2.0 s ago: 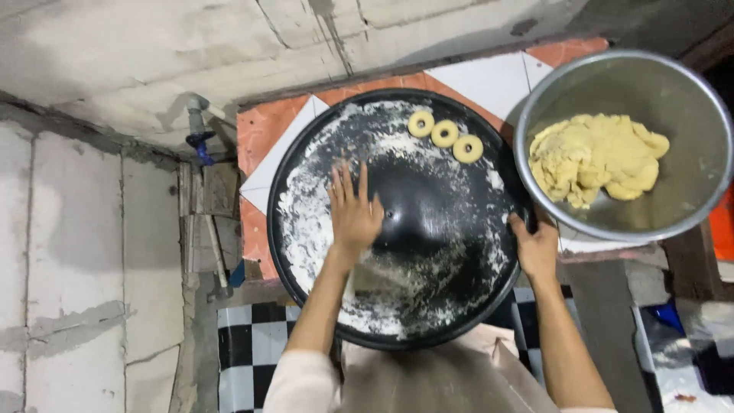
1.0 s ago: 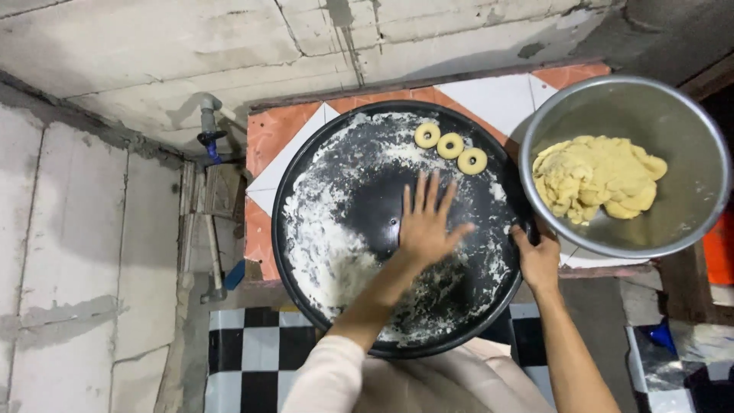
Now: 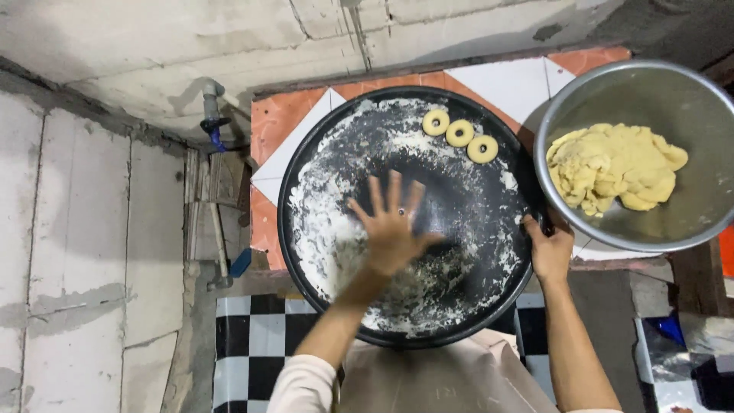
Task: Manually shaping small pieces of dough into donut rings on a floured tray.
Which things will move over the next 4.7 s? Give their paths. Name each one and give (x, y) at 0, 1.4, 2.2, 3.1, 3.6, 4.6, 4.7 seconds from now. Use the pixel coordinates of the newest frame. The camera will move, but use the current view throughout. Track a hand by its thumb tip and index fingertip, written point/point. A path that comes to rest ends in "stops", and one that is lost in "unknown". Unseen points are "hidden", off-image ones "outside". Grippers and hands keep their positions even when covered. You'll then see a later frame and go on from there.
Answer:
small yellow dough ball: hidden hidden hidden (381, 211) (397, 216) (432, 227) (435, 205)
left hand: (446, 238)/(421, 179) (500, 247)/(489, 186) (501, 226)/(486, 167) (390, 192)/(375, 162) (432, 173)/(411, 139) (487, 266)/(476, 207) (488, 236)/(476, 179)

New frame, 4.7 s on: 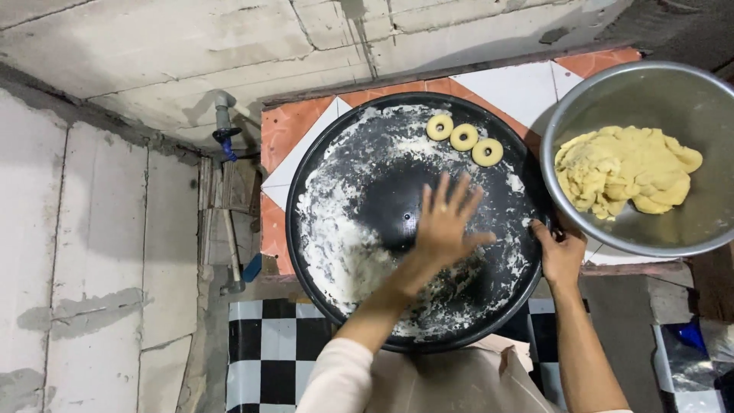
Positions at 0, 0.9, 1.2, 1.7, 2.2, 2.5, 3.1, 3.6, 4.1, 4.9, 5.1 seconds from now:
small yellow dough ball: (442, 210) (402, 225) (405, 228) (409, 233) (413, 238) (414, 237) (416, 235) (417, 233) (412, 237) (400, 248) (403, 250)
left hand: (496, 241)/(483, 183) (425, 221)/(394, 180) (507, 214)/(484, 167) (489, 246)/(487, 211) (424, 233)/(414, 197) (486, 198)/(469, 161) (495, 216)/(482, 170) (426, 240)/(433, 224) (400, 212)/(426, 194) (395, 224)/(400, 186) (373, 214)/(386, 180)
right hand: (535, 218)/(548, 204) (534, 219)/(547, 202) (533, 219)/(547, 202) (535, 218)/(549, 204) (536, 219)/(551, 203) (534, 219)/(548, 202) (525, 209)/(541, 219) (531, 218)/(544, 219) (403, 223)/(410, 180) (392, 212)/(399, 162) (367, 257)/(369, 209)

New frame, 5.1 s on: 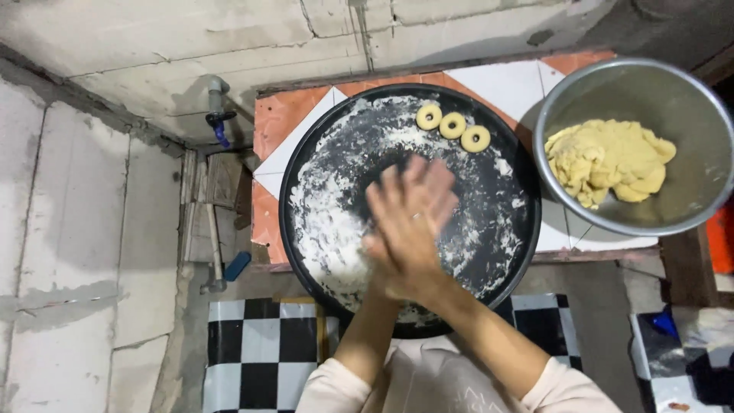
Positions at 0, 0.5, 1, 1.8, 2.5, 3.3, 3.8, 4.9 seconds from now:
small yellow dough ball: (406, 228) (412, 232) (418, 236) (410, 243) (410, 240) (393, 236) hidden hidden
left hand: (377, 193)/(390, 161) (375, 203)/(396, 165) (345, 210)/(394, 166) (381, 225)/(396, 180) (340, 207)/(388, 164) (331, 198)/(376, 156) (381, 203)/(395, 174) (326, 228)/(289, 210)
right hand: (369, 235)/(374, 186) (385, 219)/(403, 167) (388, 229)/(405, 170) (400, 224)/(410, 173) (374, 253)/(378, 187) (372, 237)/(382, 181) (382, 209)/(385, 168) (398, 191)/(411, 157)

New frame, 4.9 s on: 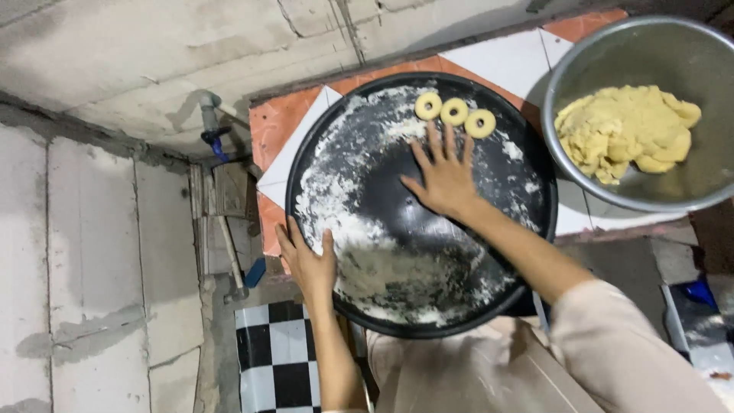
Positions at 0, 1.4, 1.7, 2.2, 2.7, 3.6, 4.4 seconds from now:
small yellow dough ball: hidden hidden hidden (427, 214) (417, 212) (402, 209) hidden
left hand: (329, 230)/(289, 216) (331, 235)/(297, 218) (333, 237)/(297, 221) (506, 215)/(491, 167) (490, 223)/(466, 177) (422, 174)/(393, 144) (422, 205)/(403, 177)
right hand: (397, 182)/(406, 145) (370, 224)/(361, 193) (384, 173)/(385, 144) (551, 196)/(539, 183) (543, 203)/(545, 187) (547, 195)/(541, 193) (545, 200)/(545, 204)

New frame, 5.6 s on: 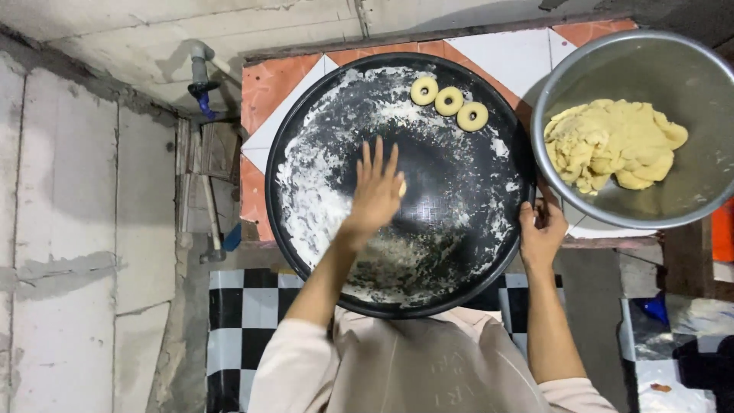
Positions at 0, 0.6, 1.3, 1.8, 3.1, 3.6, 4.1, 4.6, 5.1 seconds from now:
left hand: (405, 171)/(403, 143) (404, 180)/(396, 147) (400, 199)/(399, 166) (409, 172)/(401, 138) (314, 230)/(282, 208) (310, 230)/(273, 208) (308, 230)/(271, 208) (305, 230)/(270, 211) (305, 227)/(278, 209)
right hand: (528, 202)/(531, 195) (529, 191)/(524, 204) (533, 188)/(524, 207) (534, 198)/(534, 196) (332, 184)/(331, 146) (334, 190)/(331, 158) (352, 211)/(345, 171) (359, 222)/(350, 179) (379, 196)/(371, 169)

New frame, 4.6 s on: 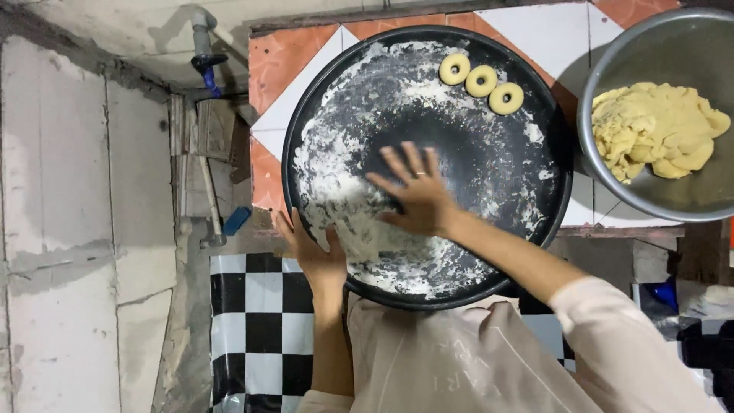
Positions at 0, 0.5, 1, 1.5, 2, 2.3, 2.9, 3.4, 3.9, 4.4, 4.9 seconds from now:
small yellow dough ball: hidden hidden hidden hidden (444, 155) hidden hidden hidden (429, 218) (425, 232) hidden
left hand: (325, 227)/(289, 208) (325, 224)/(296, 205) (336, 222)/(299, 207) (332, 227)/(303, 211) (396, 182)/(386, 160) (414, 152)/(434, 122) (404, 171)/(407, 123) (371, 185)/(425, 131) (347, 186)/(405, 128) (343, 184)/(393, 123) (364, 196)/(379, 135)
right hand: (381, 218)/(371, 172) (402, 190)/(393, 161) (405, 171)/(408, 137) (389, 162)/(399, 126) (429, 160)/(423, 149) (423, 173)/(425, 133) (416, 215)/(403, 160) (403, 239)/(401, 161) (398, 221)/(410, 152) (386, 269)/(383, 206) (388, 250)/(387, 194)

